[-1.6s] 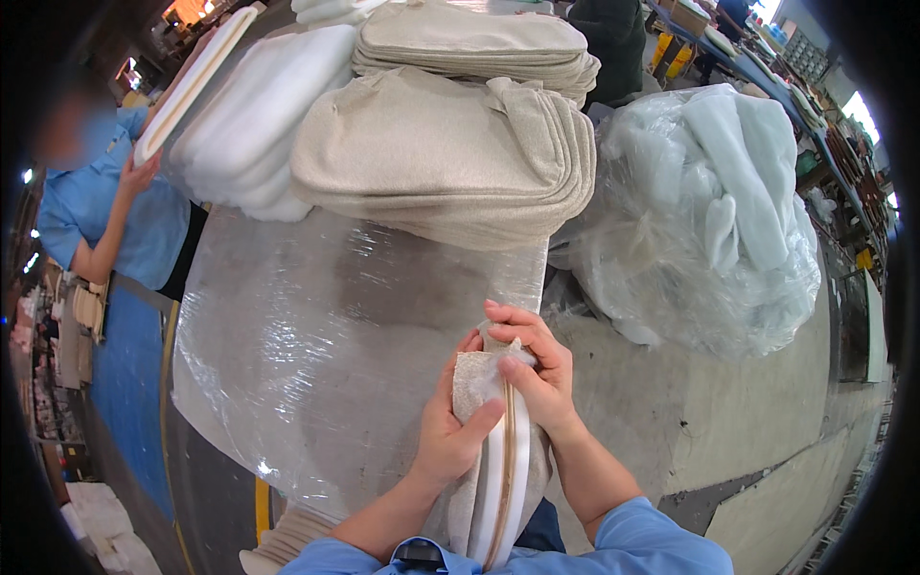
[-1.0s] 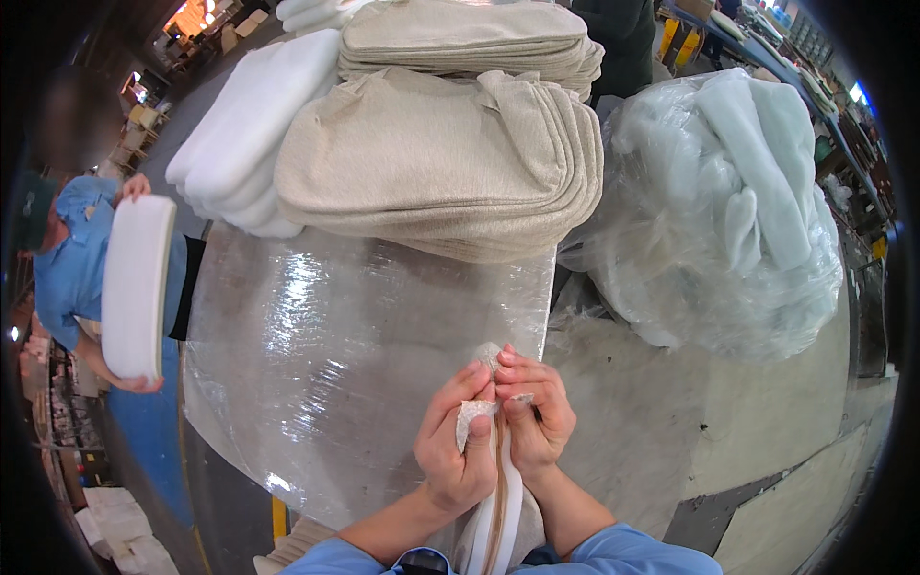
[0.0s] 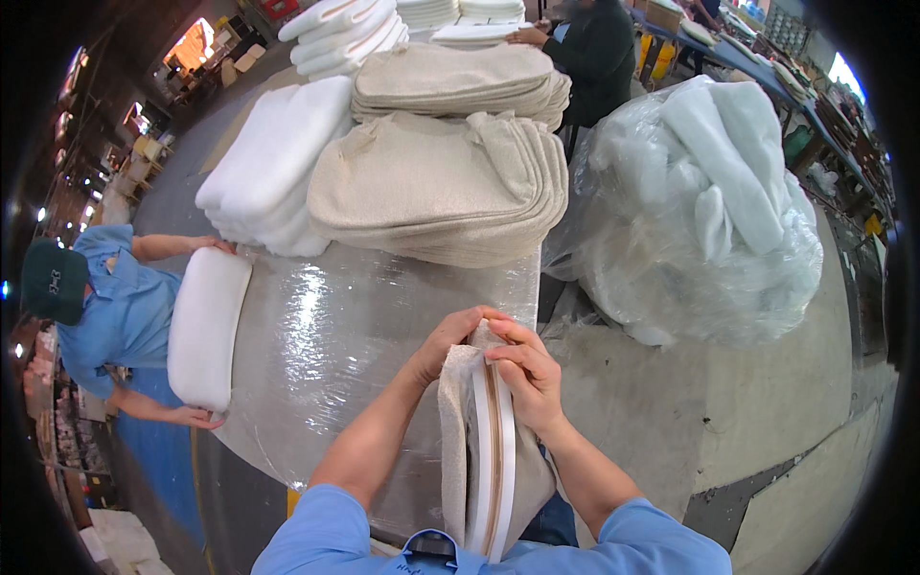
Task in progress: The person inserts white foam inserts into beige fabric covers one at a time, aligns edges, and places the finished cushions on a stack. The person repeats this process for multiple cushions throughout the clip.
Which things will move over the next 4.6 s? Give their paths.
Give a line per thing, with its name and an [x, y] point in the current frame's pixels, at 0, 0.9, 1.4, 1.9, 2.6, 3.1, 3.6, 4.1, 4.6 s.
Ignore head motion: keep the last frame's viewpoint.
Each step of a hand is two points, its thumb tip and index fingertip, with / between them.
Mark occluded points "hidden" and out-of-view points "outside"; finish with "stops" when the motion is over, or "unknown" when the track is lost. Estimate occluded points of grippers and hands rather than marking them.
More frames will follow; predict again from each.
foam cushion in beige fabric cover: [490, 438] [472, 473] [482, 474] [496, 471] [493, 469] [481, 458] [480, 450] [476, 452] [472, 451]
left hand: [476, 306]/[505, 322] [411, 554]/[387, 518] [452, 449]/[456, 431] [516, 364]/[531, 350] [495, 380]/[504, 386] [481, 397]/[487, 403] [473, 397]/[479, 401] [467, 393]/[475, 390] [466, 393]/[474, 393]
right hand: [503, 363]/[496, 353] [581, 340]/[538, 345] [547, 353]/[515, 343] [525, 376]/[529, 381] [494, 415]/[507, 412] [491, 332]/[459, 353] [483, 346]/[457, 360] [474, 359]/[458, 351] [472, 362]/[460, 350]

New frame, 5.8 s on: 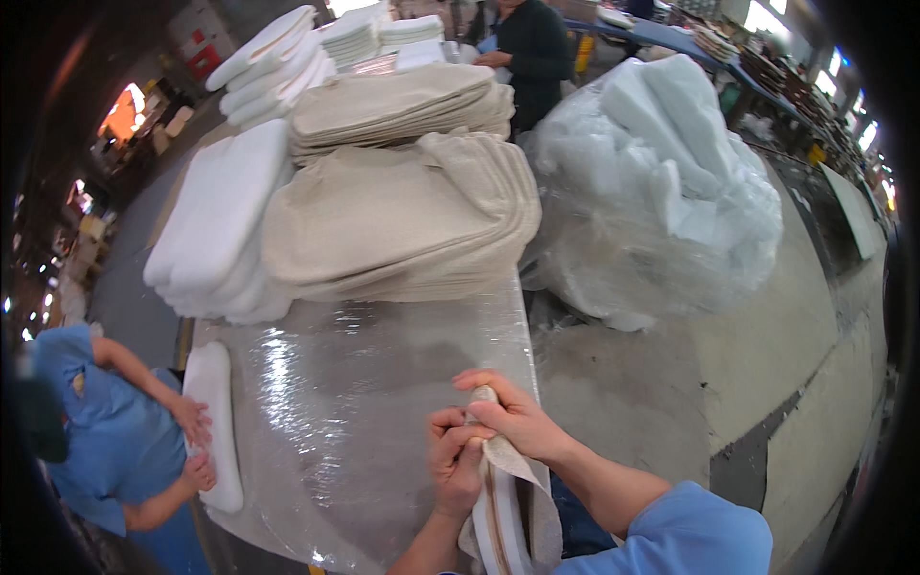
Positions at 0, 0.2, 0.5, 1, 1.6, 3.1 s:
foam cushion in beige fabric cover: [503, 492] [500, 497] [487, 501] [487, 496] [505, 496] [476, 505]
left hand: [484, 439]/[490, 433] [479, 440]/[485, 433] [465, 446]/[474, 440] [470, 437]/[480, 431] [485, 432]/[494, 427] [384, 566]/[385, 544]
right hand: [473, 404]/[459, 388] [485, 387]/[458, 384] [475, 381]/[445, 395] [459, 397]/[456, 399] [469, 396]/[485, 401] [592, 395]/[562, 397]

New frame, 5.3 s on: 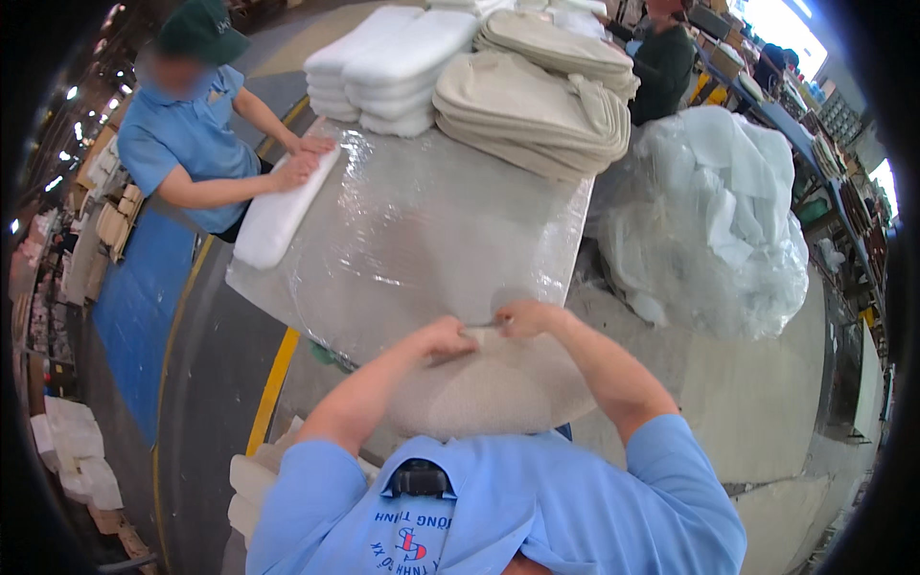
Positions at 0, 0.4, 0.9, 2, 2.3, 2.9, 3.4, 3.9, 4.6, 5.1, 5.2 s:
foam cushion in beige fabric cover: [489, 385] [494, 371] [493, 376] [493, 363] [493, 356] [481, 359] [494, 381] [496, 359] [494, 379] [506, 361] [504, 366]
left hand: [479, 346]/[466, 342] [481, 318]/[472, 322] [476, 313]/[466, 321] [445, 314]/[438, 322] [439, 329]/[420, 302] [431, 372]/[394, 378] [423, 353]/[405, 374] [452, 358]/[446, 339] [486, 348]/[480, 321] [435, 379]/[447, 362] [433, 364]/[442, 350]
right hand: [506, 330]/[503, 314] [500, 326]/[507, 331] [496, 311]/[502, 317] [523, 308]/[530, 310] [539, 331]/[551, 298] [548, 354]/[589, 319] [547, 337]/[566, 340] [541, 337]/[543, 319] [497, 355]/[485, 339] [551, 360]/[535, 347] [549, 352]/[536, 340]

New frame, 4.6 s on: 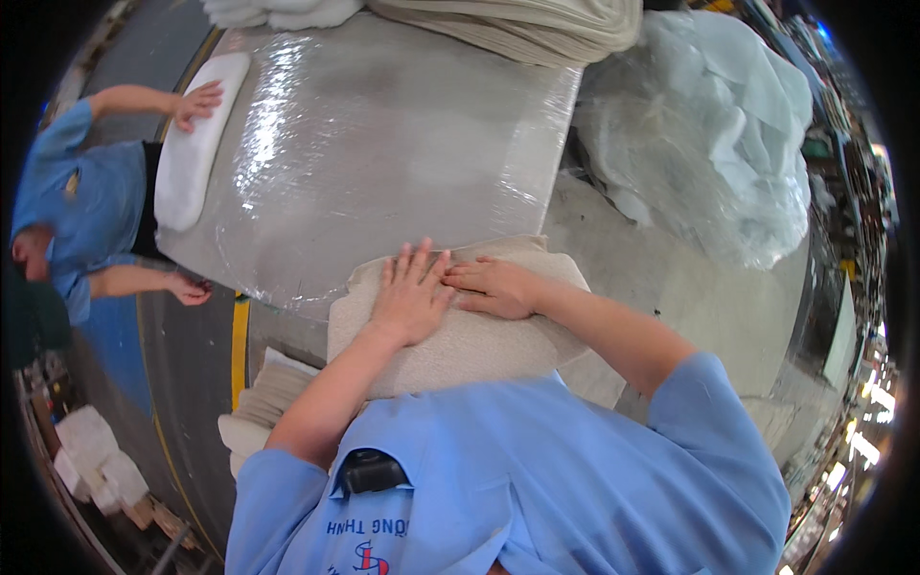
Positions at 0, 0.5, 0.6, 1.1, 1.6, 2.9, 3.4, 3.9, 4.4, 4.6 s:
foam cushion in beige fabric cover: [460, 328] [471, 315] [470, 316] [467, 309] [425, 249] [472, 335] [473, 332] [471, 328] [466, 325] [465, 322]
left hand: [447, 290]/[438, 253] [389, 345]/[401, 317] [385, 322]/[395, 298] [304, 323]/[324, 305] [311, 192]/[299, 175] [425, 327]/[422, 299] [436, 287]/[421, 271] [428, 263]/[422, 269] [418, 278]/[403, 281] [396, 298]/[380, 305]
right hand: [461, 303]/[445, 278] [527, 316]/[507, 296] [524, 301]/[508, 283] [589, 257]/[567, 251] [524, 303]/[511, 293] [525, 292]/[545, 277] [518, 254]/[523, 250] [489, 238]/[494, 244] [493, 244]/[496, 249] [496, 244]/[501, 244]

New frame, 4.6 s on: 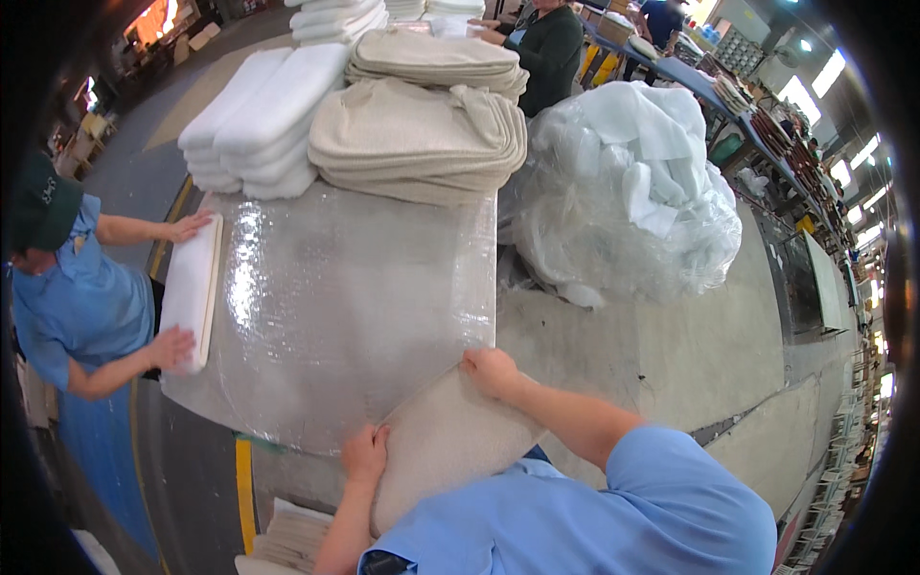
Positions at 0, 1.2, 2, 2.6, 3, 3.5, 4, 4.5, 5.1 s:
foam cushion in beige fabric cover: [453, 436] [459, 446] [425, 419] [434, 437] [434, 435] [438, 384] [431, 370] [473, 389] [497, 417]
left hand: [388, 426]/[376, 435] [379, 490]/[370, 483] [321, 451]/[346, 454] [322, 497]/[362, 483] [335, 480]/[351, 466] [332, 453]/[357, 440] [444, 400]/[415, 352] [450, 432]/[449, 375] [472, 384]/[456, 374]
right hand: [462, 365]/[467, 365] [488, 400]/[516, 387] [509, 337]/[502, 351] [540, 338]/[506, 359] [511, 355]/[499, 365] [536, 274]/[496, 296] [488, 317]/[468, 321] [504, 386]/[497, 391] [495, 401]/[481, 398]

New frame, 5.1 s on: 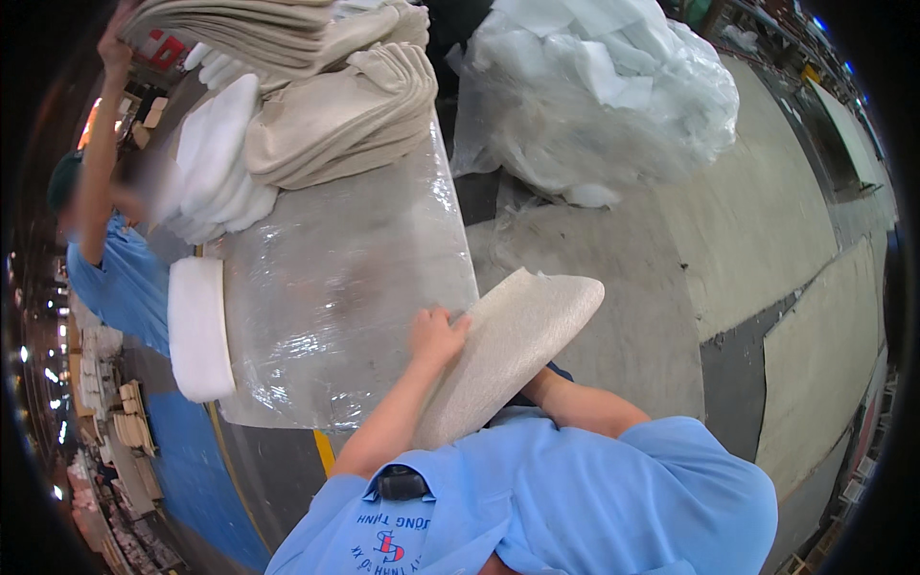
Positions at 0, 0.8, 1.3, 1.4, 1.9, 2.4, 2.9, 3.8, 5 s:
foam cushion in beige fabric cover: [506, 349] [493, 340] [506, 341] [509, 345] [499, 354] [517, 351] [501, 343] [499, 345] [460, 352]
left hand: [463, 324]/[449, 318] [450, 328]/[441, 331] [460, 322]/[455, 335] [460, 323]/[456, 335] [469, 333]/[453, 339] [485, 299]/[479, 310] [472, 334]/[464, 339] [433, 343]/[428, 339] [324, 413]/[355, 409]
right hand: [503, 333]/[491, 333] [486, 354]/[486, 340] [493, 346]/[493, 339] [492, 347]/[493, 340] [490, 353]/[489, 348] [502, 324]/[500, 328] [513, 316]/[509, 321] [540, 303]/[528, 315] [554, 258]/[535, 268]

